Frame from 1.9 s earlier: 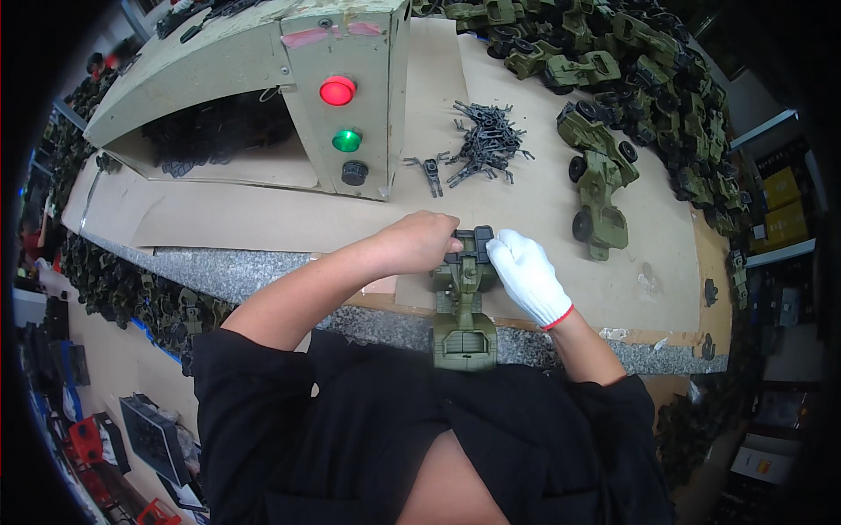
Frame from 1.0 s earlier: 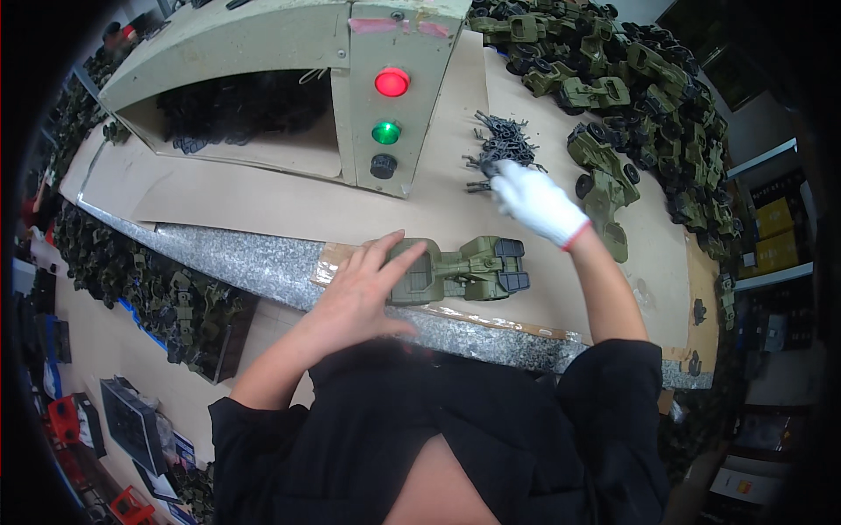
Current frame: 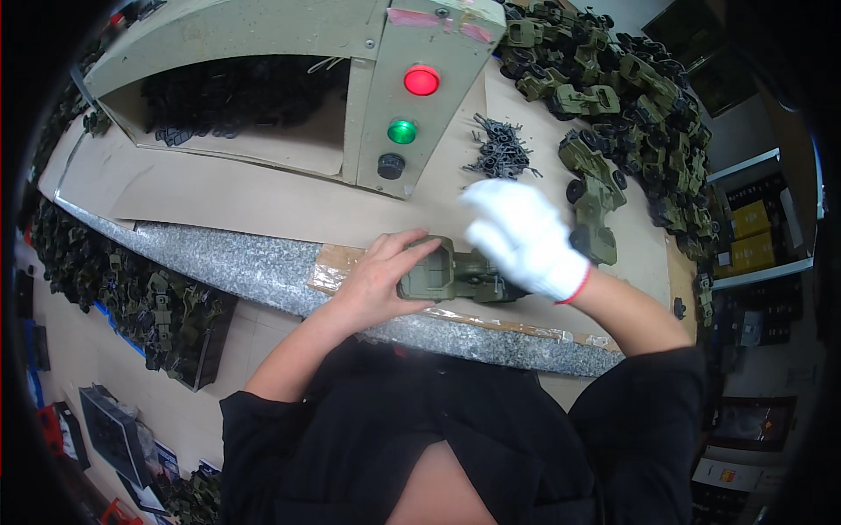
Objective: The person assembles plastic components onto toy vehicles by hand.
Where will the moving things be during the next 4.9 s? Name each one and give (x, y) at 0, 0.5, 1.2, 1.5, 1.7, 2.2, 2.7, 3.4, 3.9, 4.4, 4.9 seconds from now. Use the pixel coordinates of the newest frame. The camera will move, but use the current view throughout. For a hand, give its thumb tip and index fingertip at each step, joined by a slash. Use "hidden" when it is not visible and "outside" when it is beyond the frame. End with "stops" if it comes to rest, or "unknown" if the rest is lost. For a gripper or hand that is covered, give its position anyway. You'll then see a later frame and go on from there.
olive green toy vehicle: (460, 272) (451, 279) (147, 339) hidden hidden hidden hidden hidden hidden hidden hidden
olive green toy vehicle: (594, 220) (594, 220) (594, 220) (594, 220) (594, 220) (588, 230) (513, 275) (468, 297) stops
black plastic toy rack: hidden hidden hidden hidden hidden hidden (219, 131) (430, 224) (422, 217) (427, 240) (431, 240)
left hand: (424, 304)/(437, 244) (442, 328)/(456, 289) (150, 327)/(158, 346) (123, 281)/(115, 289) (203, 159)/(198, 141) (239, 97)/(232, 93) (225, 131)/(218, 119) (426, 240)/(427, 206) (418, 233)/(414, 227) (427, 255)/(422, 234) (431, 254)/(421, 230)
right hand: (477, 237)/(483, 203) (470, 275)/(452, 234) (491, 253)/(498, 237) (490, 270)/(493, 249) (481, 270)/(484, 252) (612, 219)/(624, 223) (518, 275)/(532, 249) (446, 254)/(447, 231) (455, 209)/(457, 204) (460, 238)/(460, 225) (462, 236)/(459, 226)

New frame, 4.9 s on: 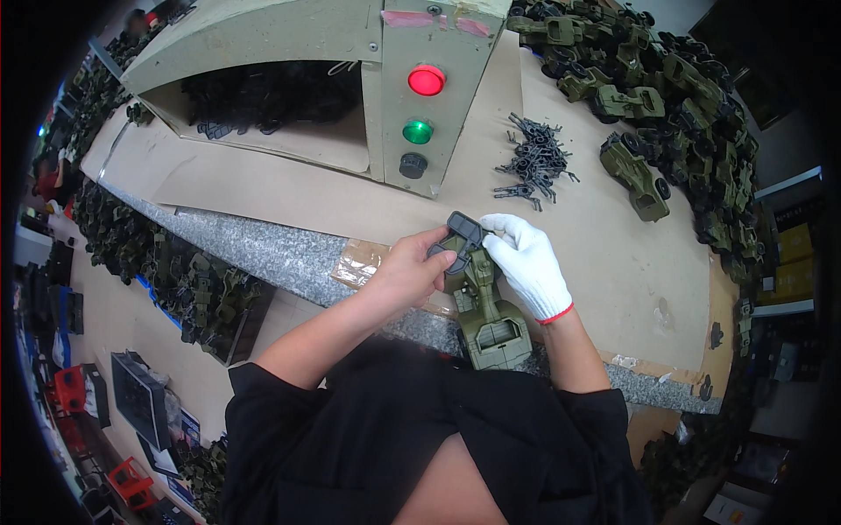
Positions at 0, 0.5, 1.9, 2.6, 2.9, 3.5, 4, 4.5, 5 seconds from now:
olive green toy vehicle: (484, 302) (483, 299) (487, 310) (478, 297) (496, 272) (481, 267) (478, 270) (427, 266) (441, 269)
gray toy handlebar: (520, 192) (520, 192) (520, 192) (563, 221) (565, 230) (529, 274) (530, 263) hidden hidden
black plastic toy rack: (459, 240) (462, 236) (473, 238) (525, 289) (547, 269) (545, 280) (546, 282) hidden hidden
left hand: (455, 254)/(450, 230) (457, 246)/(456, 238) (484, 286)/(449, 222) (423, 337)/(450, 268) (447, 295)/(476, 238) (452, 297)/(463, 233) (456, 297)/(466, 233) (469, 302)/(476, 246) (484, 301)/(488, 264)
right hand: (489, 239)/(489, 228) (490, 227)/(489, 227) (499, 235)/(497, 238) (576, 244)/(567, 210) (581, 240)/(575, 231) (545, 253)/(545, 268) (550, 253)/(554, 264) (483, 248)/(476, 207) (512, 251)/(500, 212)

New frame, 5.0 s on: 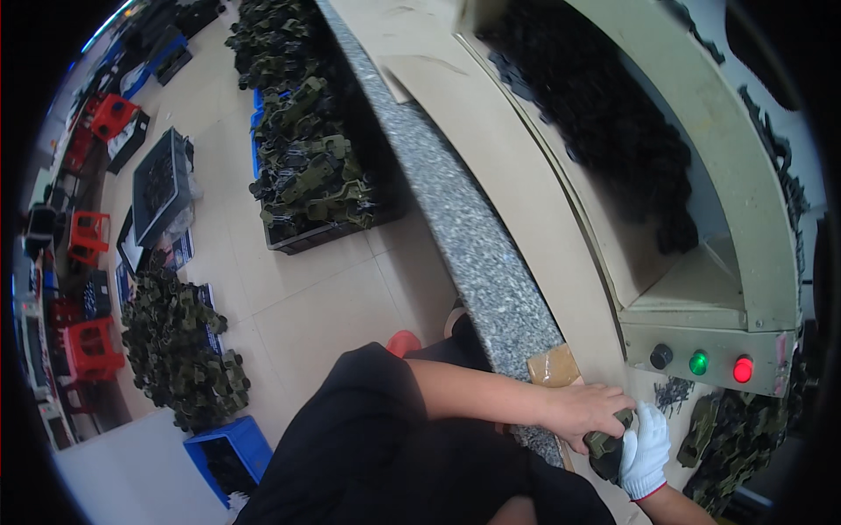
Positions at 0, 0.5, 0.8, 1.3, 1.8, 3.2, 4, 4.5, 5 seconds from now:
olive green toy vehicle: (610, 444) (605, 438) (549, 412) (318, 140) (325, 158) hidden hidden hidden hidden
olive green toy vehicle: (699, 428) hidden hidden hidden hidden (709, 432) (604, 445) (596, 443) (586, 442)
black plastic toy rack: hidden hidden hidden hidden hidden hidden hidden (629, 209) (635, 387)
left hand: (581, 456)/(611, 440) (584, 459)/(607, 444) (495, 423)/(518, 402) (327, 152)/(317, 140) (366, 156)/(365, 148) (621, 169)/(619, 153) (628, 165)/(632, 162) (626, 206)/(624, 190) (623, 397)/(625, 377)
right hand: (626, 441)/(644, 408) (630, 437)/(639, 416) (646, 420)/(665, 393) (544, 368)/(569, 344) (577, 462)/(585, 449) (694, 449)/(711, 447) (610, 448)/(617, 431) (606, 446)/(620, 422) (619, 441)/(639, 418)

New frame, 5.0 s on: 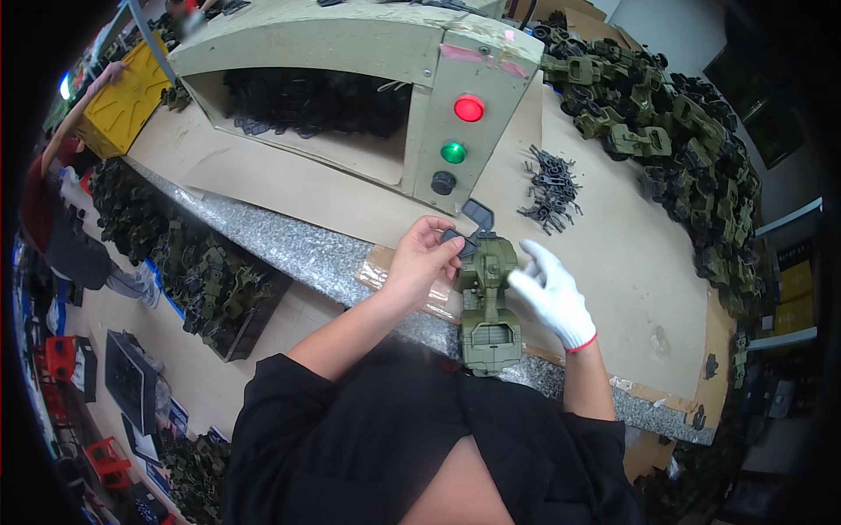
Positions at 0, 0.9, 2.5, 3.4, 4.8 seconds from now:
black plastic toy rack: (469, 227) (477, 250) (490, 254) (492, 257) hidden
left hand: (463, 242)/(455, 229) (471, 257)/(468, 246) (478, 258)/(475, 249) (489, 304)/(471, 235) (459, 329)/(477, 264)
right hand: (511, 278)/(527, 248) (502, 261)/(498, 246) (507, 264)/(504, 250) (506, 262)/(508, 262) (570, 303)/(566, 304)

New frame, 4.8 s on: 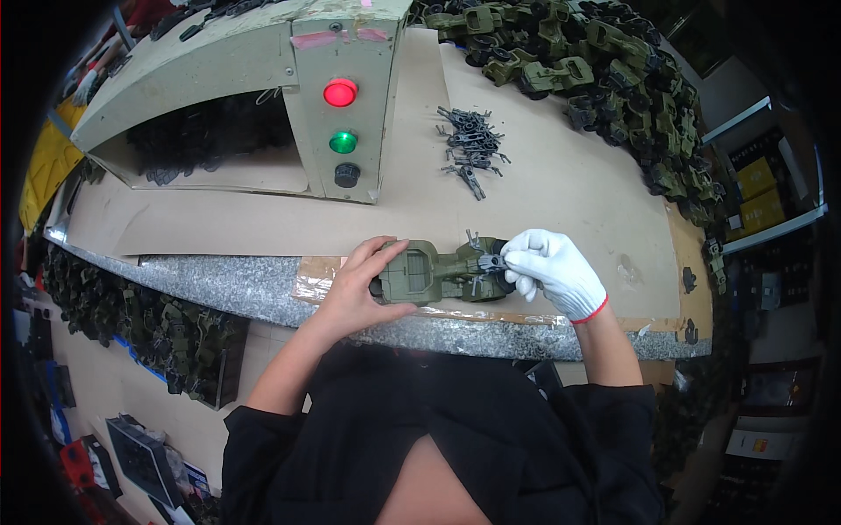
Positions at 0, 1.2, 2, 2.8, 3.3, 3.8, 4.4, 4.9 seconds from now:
olive green toy vehicle: (442, 272) (427, 277) (210, 312) hidden hidden hidden hidden hidden
black plastic piece: (689, 278) (689, 278) (689, 278) (689, 278) (689, 278) (691, 285) (698, 279) (705, 344)
left hand: (408, 314)/(406, 244) (428, 318)/(422, 250) (225, 354)/(197, 339) (156, 247)/(152, 240) (283, 134)/(279, 120) (187, 175)/(181, 169) (159, 238)/(151, 237) (187, 239)/(180, 235)
right hand: (513, 257)/(510, 259) (441, 265)/(424, 227) (479, 218)/(475, 190) (397, 285)/(389, 260) (543, 260)/(547, 250) (685, 291)/(700, 300) (707, 284)/(699, 281) (715, 336)/(711, 349)

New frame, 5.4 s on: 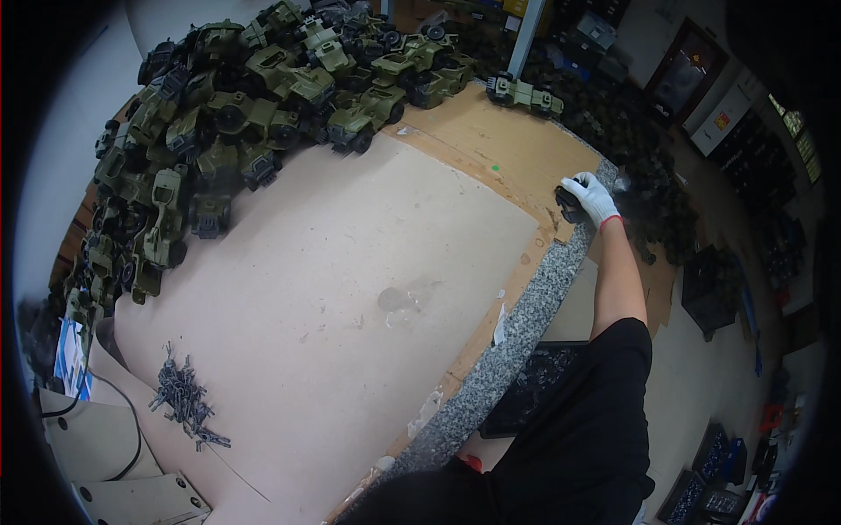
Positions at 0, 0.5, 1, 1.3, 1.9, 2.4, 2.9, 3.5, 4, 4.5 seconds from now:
black plastic toy rack: hidden hidden outside outside outside (259, 514) (283, 487) (283, 476) (274, 479) (283, 483)
black plastic piece: (566, 197) (566, 191) (420, 153) hidden hidden hidden hidden hidden hidden hidden
black U-shaped plastic piece: (573, 211) (565, 205) (416, 211) hidden hidden hidden hidden hidden hidden hidden
olive green toy vehicle: hidden hidden hidden hidden hidden hidden (265, 68) (271, 177) (304, 364) (304, 364)
olive green toy vehicle: hidden hidden hidden hidden hidden hidden hidden (283, 239) (304, 395) (304, 395)
olive green toy vehicle: hidden hidden hidden hidden hidden hidden hidden hidden (290, 132) (345, 194)
left hand: outside outside outside outside outside (259, 524)/(263, 522) (285, 495)/(281, 496) (286, 484)/(283, 486) (277, 488)/(277, 489) (286, 489)/(285, 492)
right hand: (566, 179)/(574, 181) (560, 205)/(577, 177) (426, 162)/(418, 126) unknown

